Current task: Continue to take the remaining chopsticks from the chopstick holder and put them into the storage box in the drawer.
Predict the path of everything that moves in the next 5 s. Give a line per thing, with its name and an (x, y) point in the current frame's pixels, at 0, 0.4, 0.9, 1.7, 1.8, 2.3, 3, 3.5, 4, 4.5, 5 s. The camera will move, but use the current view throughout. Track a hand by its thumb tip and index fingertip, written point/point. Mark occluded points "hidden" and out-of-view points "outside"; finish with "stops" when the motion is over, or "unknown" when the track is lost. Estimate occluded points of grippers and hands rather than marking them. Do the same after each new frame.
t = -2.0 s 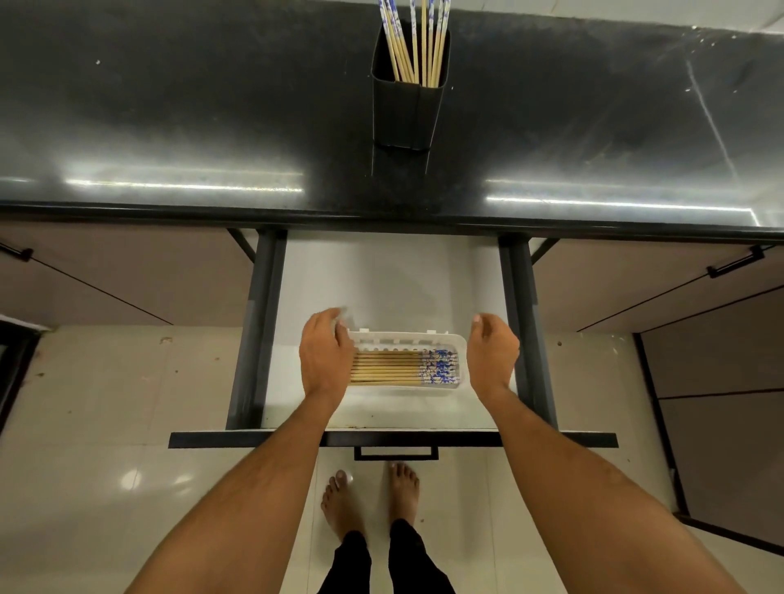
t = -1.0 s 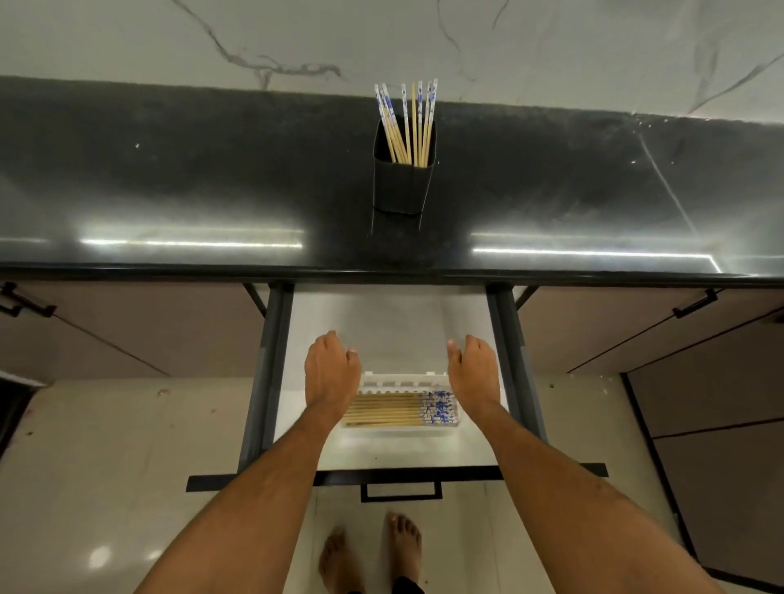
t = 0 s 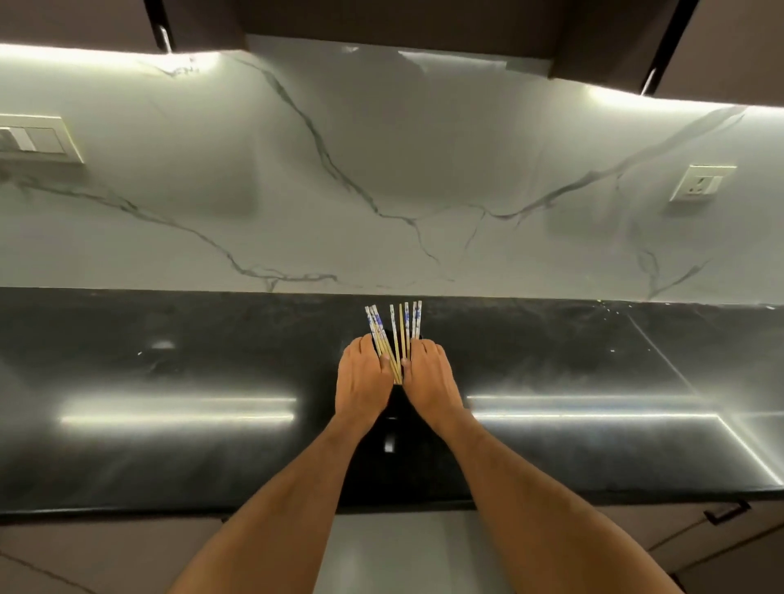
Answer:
larger bunch of wooden chopsticks with blue-white ends: (387, 352) (387, 352) (384, 345) (396, 335) (398, 328) (411, 319) (409, 375) (391, 381) (372, 328) (377, 328) (400, 373)
left hand: (379, 351)/(382, 345) (376, 336)/(373, 331) (373, 339)/(380, 331) (374, 332)/(369, 319) (376, 324)/(371, 312) (410, 335)/(421, 342) (411, 391)/(426, 397) (389, 395)/(406, 398) (384, 332)/(398, 334) (384, 336)/(395, 336) (401, 387)/(409, 382)
right hand: (402, 353)/(405, 348) (388, 340)/(390, 338) (383, 343)/(383, 344) (396, 333)/(387, 324) (400, 321)/(392, 311) (414, 305)/(402, 296) (427, 312)/(424, 307) (456, 243)/(462, 233) (405, 341)/(409, 341) (391, 368)/(391, 375) (406, 339)/(438, 290)

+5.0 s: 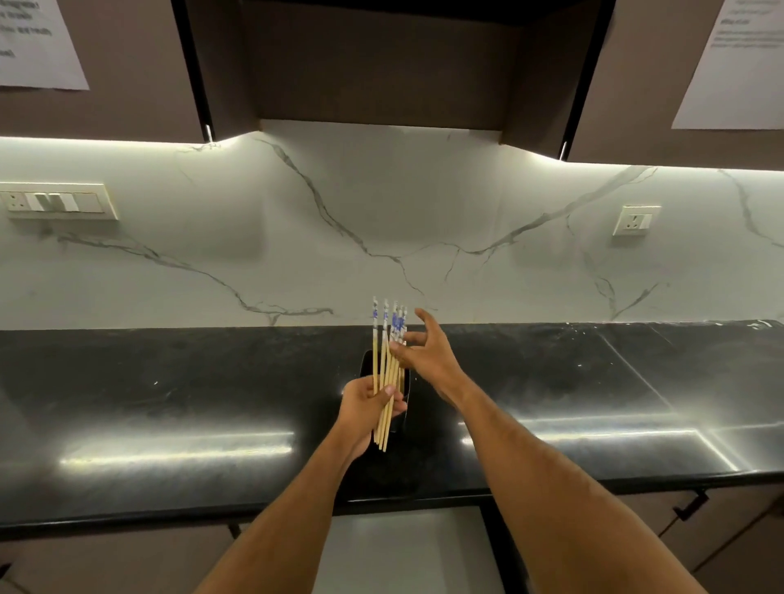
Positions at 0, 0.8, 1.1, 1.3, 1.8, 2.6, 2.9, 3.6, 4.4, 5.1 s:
larger bunch of wooden chopsticks with blue-white ends: (388, 378) (402, 399) (397, 398) (394, 408) (390, 439) (402, 526) (404, 582) outside stops
left hand: (389, 388)/(396, 385) (404, 417)/(415, 415) (397, 406)/(408, 403) (397, 419)/(407, 418) (396, 454)/(404, 454) (375, 541)/(379, 536) (369, 592)/(381, 592) outside outside outside
right hand: (392, 348)/(416, 309) (402, 362)/(409, 325) (398, 361)/(409, 328) (395, 370)/(404, 335) (396, 399)/(406, 360) (433, 532)/(422, 517) (438, 586)/(430, 579) outside outside outside

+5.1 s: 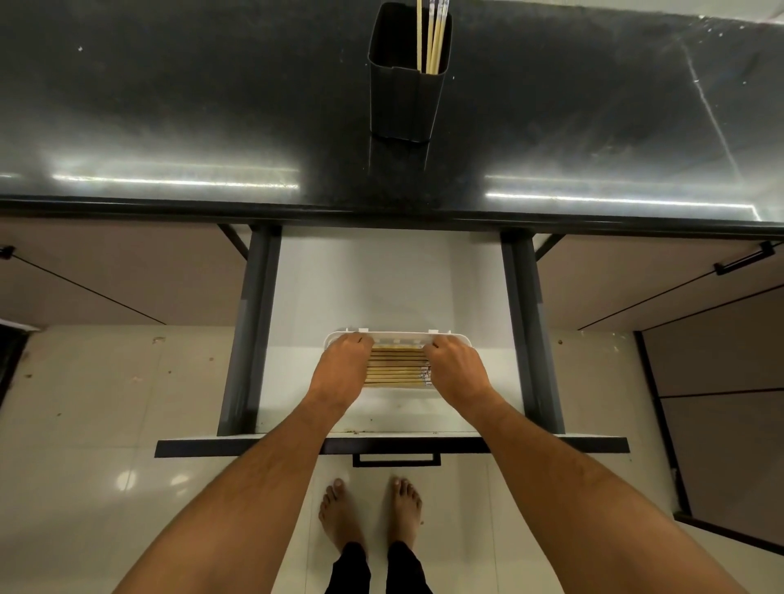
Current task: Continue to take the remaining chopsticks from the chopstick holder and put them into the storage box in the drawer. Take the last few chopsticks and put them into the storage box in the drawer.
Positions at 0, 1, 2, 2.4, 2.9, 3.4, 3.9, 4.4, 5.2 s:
smaller bunch of wooden chopsticks with blue-white ends: (434, 40) (434, 40) (434, 40) (434, 40) (434, 40) (433, 23) (447, 4) outside outside
left hand: (368, 357)/(373, 337) (326, 340)/(338, 346) (356, 195)/(341, 169) (389, 23)/(380, 2) outside (425, 28)/(426, 36) outside outside outside
right hand: (432, 359)/(427, 348) (469, 330)/(458, 346) (441, 214)/(469, 191) (446, 57)/(469, 36) outside outside outside outside outside

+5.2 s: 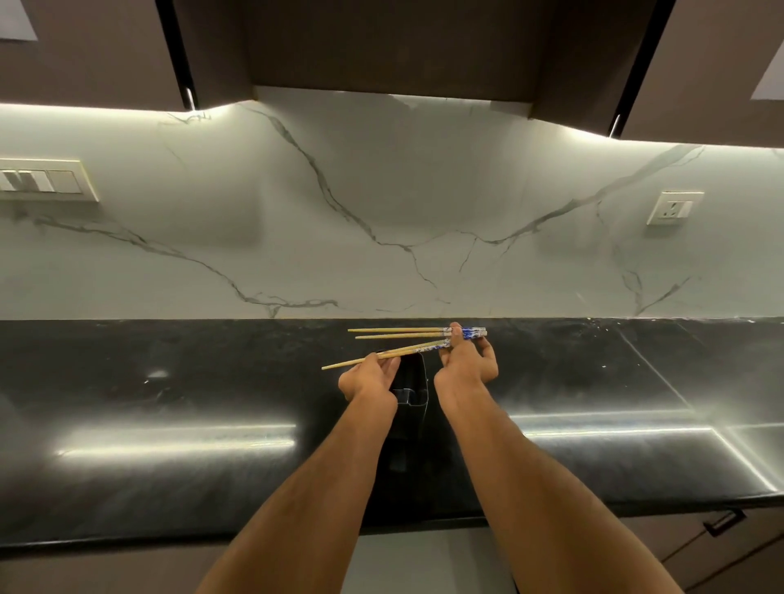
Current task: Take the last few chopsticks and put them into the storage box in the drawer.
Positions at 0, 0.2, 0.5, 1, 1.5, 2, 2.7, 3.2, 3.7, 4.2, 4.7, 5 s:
smaller bunch of wooden chopsticks with blue-white ends: (413, 338) (413, 341) (398, 349) (376, 351) (361, 346) (346, 348) (350, 354) (357, 359) (356, 363) (356, 374) (369, 412) (370, 440)
left hand: (379, 355)/(377, 358) (380, 359)/(384, 362) (393, 344)/(390, 347) (382, 341)/(383, 340) (383, 337)/(385, 335) (365, 335)/(371, 337) (365, 348)/(367, 349) (370, 354)/(370, 353) (371, 360)/(372, 358) (371, 380)/(373, 376) (366, 435)/(366, 420) (356, 458)/(358, 449)
right hand: (455, 330)/(471, 331) (455, 333)/(472, 334) (442, 342)/(468, 337) (464, 328)/(441, 333) (439, 329)/(425, 331) (407, 353)/(406, 345) (412, 357)/(410, 350) (436, 330)/(418, 343) (388, 376)/(394, 364) (395, 393)/(396, 396) (409, 425)/(412, 428) (415, 452)/(414, 450)

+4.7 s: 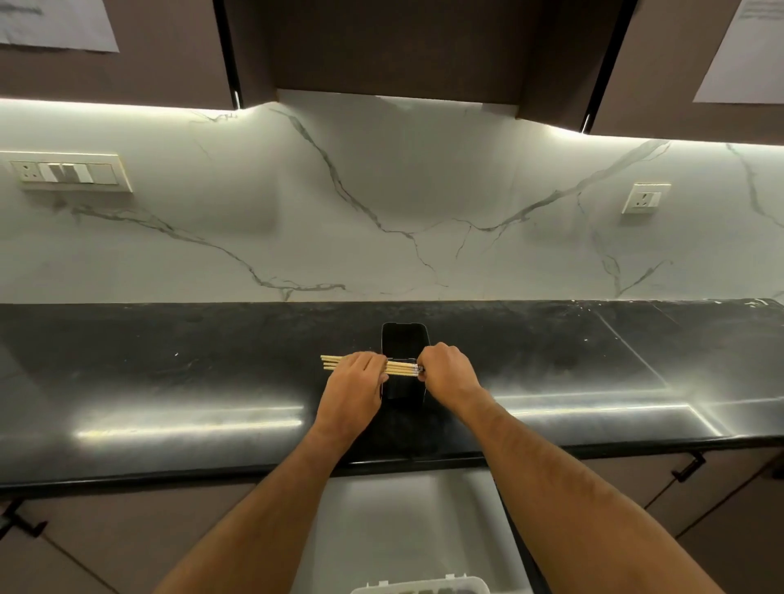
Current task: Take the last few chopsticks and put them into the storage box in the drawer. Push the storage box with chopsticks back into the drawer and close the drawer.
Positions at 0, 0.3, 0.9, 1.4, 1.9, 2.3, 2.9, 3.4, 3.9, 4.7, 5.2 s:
smaller bunch of wooden chopsticks with blue-white ends: (383, 366) (386, 391) (429, 485) outside outside outside hidden hidden hidden hidden hidden
white plastic storage box: (419, 588) (419, 588) (419, 588) (419, 588) (419, 588) (419, 588) (419, 588) outside stops
white-lined drawer with brown front and black handle: (414, 557) (414, 557) (414, 557) (414, 557) (414, 557) (414, 557) (414, 557) (414, 557) (414, 557) (414, 557) (397, 531)
left hand: (385, 376)/(384, 365) (376, 396)/(378, 391) (405, 490)/(406, 490) outside outside outside (371, 580)/(368, 566) outside (368, 590)/(351, 580) outside outside
right hand: (419, 370)/(422, 374) (425, 392)/(424, 391) (479, 480)/(472, 482) outside outside outside (477, 561)/(477, 574) (482, 573)/outside (466, 576)/(478, 584) outside outside

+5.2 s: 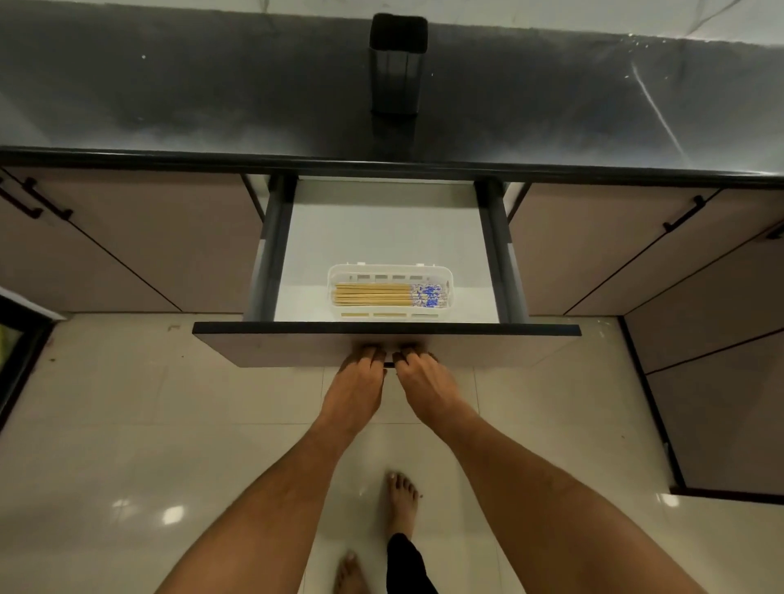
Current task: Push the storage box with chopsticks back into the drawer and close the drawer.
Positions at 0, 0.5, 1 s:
white plastic storage box: (390, 291) (391, 257) (389, 201)
white-lined drawer with brown front and black handle: (387, 265) (387, 240) (386, 208)
left hand: (377, 395)/(383, 367) (376, 341)/(389, 317) (381, 263)/(384, 259)
right hand: (411, 383)/(401, 364) (403, 331)/(394, 320) (396, 264)/(394, 261)

